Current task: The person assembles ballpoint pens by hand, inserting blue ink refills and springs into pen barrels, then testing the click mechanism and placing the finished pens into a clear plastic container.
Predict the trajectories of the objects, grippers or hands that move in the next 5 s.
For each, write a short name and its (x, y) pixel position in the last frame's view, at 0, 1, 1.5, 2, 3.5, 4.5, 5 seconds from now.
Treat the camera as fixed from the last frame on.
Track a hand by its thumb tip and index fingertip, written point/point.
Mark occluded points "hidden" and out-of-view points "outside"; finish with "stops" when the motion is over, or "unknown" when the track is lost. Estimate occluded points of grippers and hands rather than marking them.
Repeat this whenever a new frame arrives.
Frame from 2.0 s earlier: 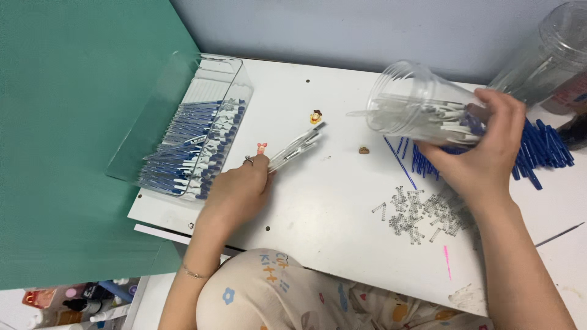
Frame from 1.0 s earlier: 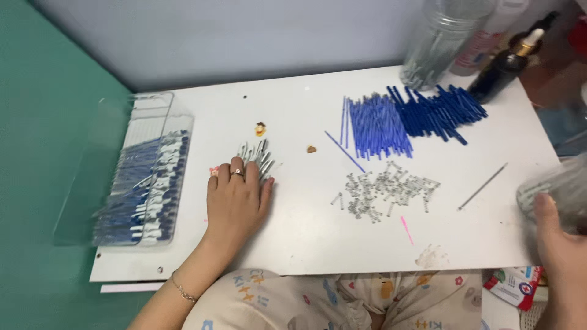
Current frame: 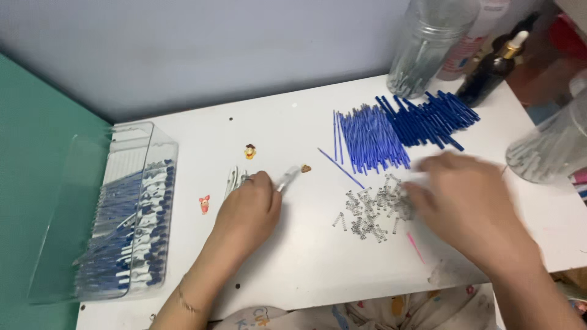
clear pen barrel with white clip: hidden (326, 201) (308, 177) (311, 180) (317, 180) (322, 186) (302, 173)
thin blue ink refill: (341, 168) (341, 168) (341, 168) (341, 168) (341, 168) (338, 165) (359, 181)
small metal spring: hidden hidden hidden (352, 195) (332, 194) (330, 198) (321, 185)
left hand: (273, 192)/(264, 198) (282, 202)/(273, 193) (302, 192)/(300, 197) (321, 205)/(310, 204) (326, 198)/(315, 197) (332, 214)/(318, 202) (315, 191)/(300, 194)
right hand: (409, 185)/(420, 171) (336, 181)/(331, 166) (350, 202)/(352, 193) (358, 190)/(353, 191) (341, 194)/(336, 194) (339, 198)/(338, 201) (353, 171)/(336, 169)

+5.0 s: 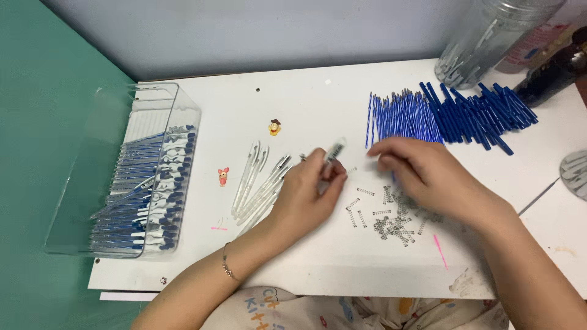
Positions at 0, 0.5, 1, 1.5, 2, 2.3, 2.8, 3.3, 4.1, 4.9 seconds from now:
clear pen barrel with white clip: (331, 156) (314, 145) (320, 155) (327, 147) (344, 169) (349, 180) (353, 191) (344, 190) (351, 178) (342, 183)
thin blue ink refill: (390, 172) (370, 147) (357, 162) (382, 139) (391, 144) (398, 163) hidden hidden hidden hidden
small metal spring: (350, 171) (339, 155) (342, 165) (361, 143) (367, 152) hidden hidden hidden hidden hidden
dark blue pen plunger: hidden hidden hidden hidden hidden hidden hidden hidden (499, 103) (403, 168)
left hand: (342, 176)/(326, 178) (330, 163)/(315, 164) (340, 168)/(331, 162) (328, 160)/(322, 175) (340, 180)/(328, 191) (348, 187)/(331, 197) (350, 205)/(353, 213) (348, 207)/(351, 211) (346, 192)/(352, 174) (354, 191)/(345, 181)
right hand: (387, 161)/(367, 157) (412, 152)/(379, 142) (391, 170)/(362, 157) (404, 133)/(384, 135) (430, 123)/(393, 133) (386, 146)/(379, 153) (370, 197)/(364, 192) (522, 120)/(512, 121) (501, 126)/(501, 105) (413, 167)/(401, 163)

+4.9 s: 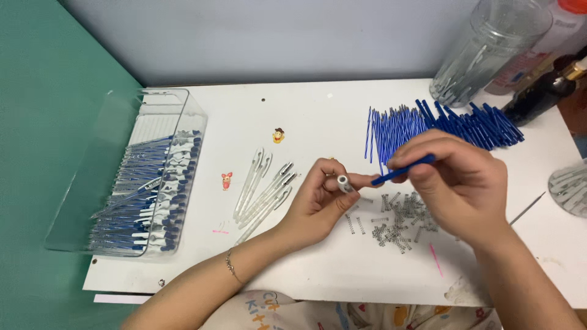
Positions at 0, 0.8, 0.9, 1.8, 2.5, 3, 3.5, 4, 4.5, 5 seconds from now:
clear pen barrel with white clip: (344, 184) (342, 184) (343, 185) (351, 182) (346, 179) (348, 180) (146, 131) (154, 179) hidden hidden
dark blue pen plunger: (403, 170) (352, 176) (352, 178) (352, 166) (346, 164) hidden hidden hidden hidden hidden
left hand: (355, 192)/(347, 182) (346, 188)/(346, 175) (347, 189)/(347, 174) (353, 191)/(348, 182) (353, 193)/(344, 187) (354, 191)/(348, 184) (125, 155)/(140, 133) (135, 187)/(156, 175) (122, 200)/(158, 170) (265, 178)/(259, 158)
right hand: (412, 168)/(400, 166) (356, 181)/(338, 164) (356, 182)/(335, 164) (348, 170)/(334, 164) (349, 166)/(340, 154) (350, 164)/(344, 151) (367, 144)/(362, 135) (363, 148)/(352, 142) (363, 151)/(352, 142) (370, 191)/(367, 188)

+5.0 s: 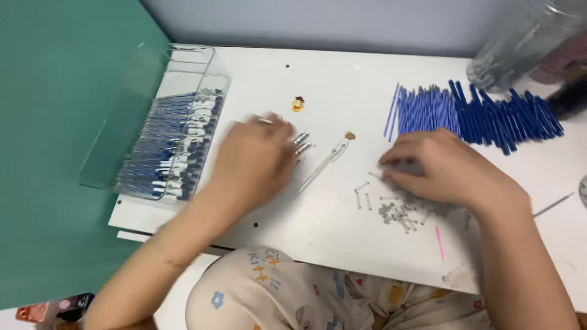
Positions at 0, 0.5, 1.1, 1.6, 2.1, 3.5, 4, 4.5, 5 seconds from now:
clear pen barrel with white clip: (326, 163) (349, 110) (386, 113) (376, 141) (369, 141) (361, 146) (351, 151) (360, 169) (349, 163)
thin blue ink refill: (392, 110) (392, 110) (399, 103) (402, 117) (393, 118) (383, 130) (344, 134) (355, 156) (352, 136)
small metal spring: (376, 175) (409, 136) (425, 96) (428, 84) (398, 103) hidden hidden hidden hidden
left hand: (281, 149)/(278, 129) (361, 129)/(360, 118) (382, 121)/(373, 123) (380, 146)/(375, 143) (373, 146)/(371, 143) (363, 152)/(368, 140) (361, 150)/(367, 151) (375, 175)/(377, 177) (371, 172)/(366, 181)
right hand: (386, 175)/(384, 171) (411, 141)/(409, 140) (431, 102)/(432, 99) (431, 87)/(427, 86) (398, 113)/(398, 108) (379, 141)/(360, 124) (363, 150)/(332, 133) (363, 170)/(339, 160) (353, 149)/(337, 144)

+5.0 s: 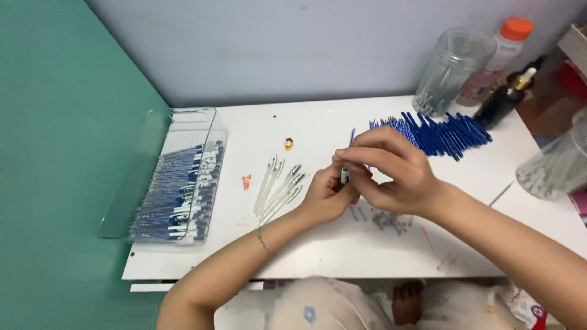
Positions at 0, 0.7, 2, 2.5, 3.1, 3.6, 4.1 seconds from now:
clear pen barrel with white clip: (345, 176) hidden (362, 158) (368, 162) (345, 147) (348, 154) (349, 167)
dark blue pen plunger: hidden hidden (391, 141) (385, 135) (358, 107) (352, 125) (330, 127)
left hand: (364, 179)/(362, 187) (364, 190)/(371, 189) (357, 166)/(370, 155) (358, 168)/(372, 164) (335, 152)/(351, 146) (338, 155)/(356, 148) (350, 166)/(363, 165)
right hand: (350, 158)/(339, 153) (379, 177)/(372, 157) (389, 143)/(389, 139) (391, 132)/(375, 132) (357, 102)/(349, 112) (345, 130)/(343, 136) (325, 133)/(315, 123)

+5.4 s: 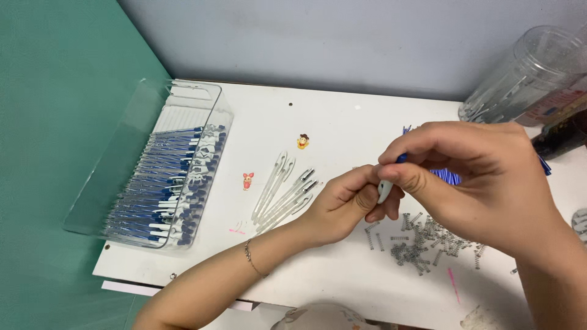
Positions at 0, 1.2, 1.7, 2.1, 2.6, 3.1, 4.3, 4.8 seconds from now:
clear pen barrel with white clip: (383, 191) (399, 202) (400, 206) (396, 200) (396, 172) (164, 140) hidden hidden
dark blue pen plunger: (400, 160) (427, 180) (419, 188) (405, 183) (413, 143) (186, 136) hidden hidden
small metal spring: hidden hidden hidden hidden hidden (371, 232) (378, 236) (387, 221)
left hand: (373, 188)/(399, 178) (383, 203)/(411, 194) (384, 205)/(410, 201) (380, 202)/(408, 201) (382, 183)/(402, 166) (143, 153)/(166, 140) (305, 201)/(299, 190) (385, 157)/(380, 156)
right hand: (382, 168)/(387, 174) (421, 186)/(409, 171) (412, 197)/(398, 178) (409, 171)/(388, 166) (444, 147)/(418, 135) (416, 200)/(405, 204) (378, 241)/(377, 237) (392, 225)/(384, 224)

